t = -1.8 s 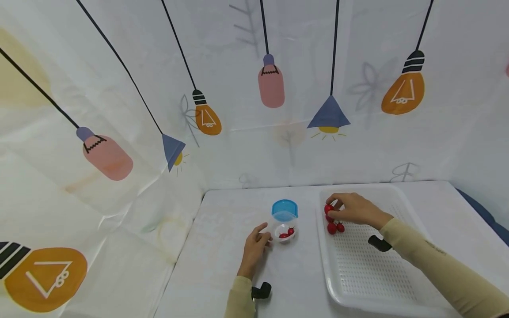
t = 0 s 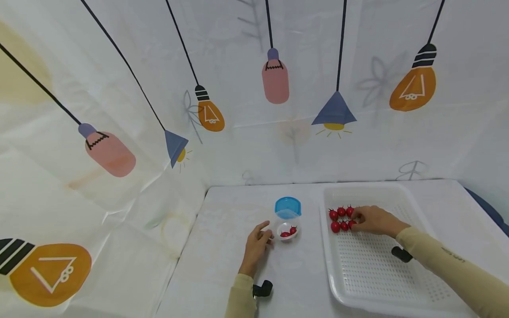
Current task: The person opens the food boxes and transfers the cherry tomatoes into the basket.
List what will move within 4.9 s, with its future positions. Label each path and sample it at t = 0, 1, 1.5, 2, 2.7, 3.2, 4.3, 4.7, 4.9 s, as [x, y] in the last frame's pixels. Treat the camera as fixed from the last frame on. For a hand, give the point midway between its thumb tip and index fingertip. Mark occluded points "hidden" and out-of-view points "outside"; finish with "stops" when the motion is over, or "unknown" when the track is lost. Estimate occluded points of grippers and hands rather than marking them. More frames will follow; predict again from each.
right hand: [357, 228] [330, 207] [312, 207] [295, 207] [281, 215] [283, 233] [280, 240] stops

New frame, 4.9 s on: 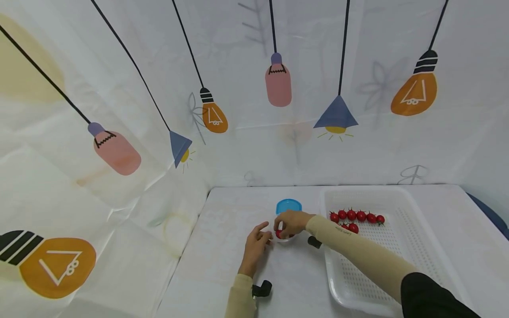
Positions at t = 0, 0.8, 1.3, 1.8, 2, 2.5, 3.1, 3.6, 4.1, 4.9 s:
oval red cherry tomato: [279, 234] [277, 213] [288, 207] [305, 202] [316, 198] [338, 199] [356, 208] [361, 218] [362, 226] [364, 227]
right hand: [279, 238] [278, 216] [289, 209] [307, 205] [318, 200] [341, 202] [360, 211] [365, 223] [368, 230] [369, 228]

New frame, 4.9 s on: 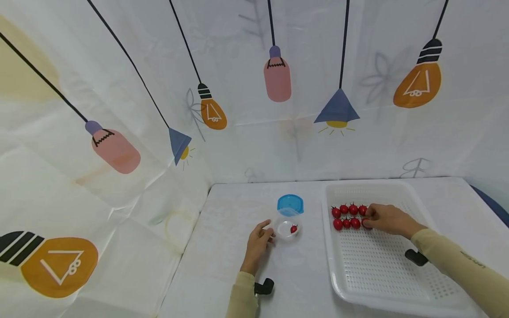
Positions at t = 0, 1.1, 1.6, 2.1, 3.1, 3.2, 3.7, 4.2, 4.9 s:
right hand: [371, 223] [349, 198] [329, 197] [312, 204] [290, 222] [288, 222] [289, 229] [290, 238] [287, 238]

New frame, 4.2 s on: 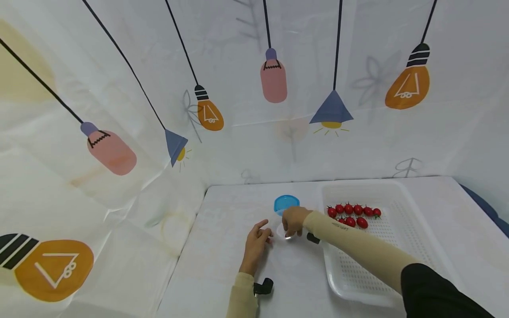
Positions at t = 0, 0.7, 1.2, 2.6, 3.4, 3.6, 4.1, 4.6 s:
small red cherry tomato: hidden hidden [281, 229] [315, 202] [356, 210] [361, 209] [369, 216] [371, 222]
right hand: [287, 238] [284, 238] [282, 233] [318, 205] [358, 214] [365, 214] [375, 220] [375, 226]

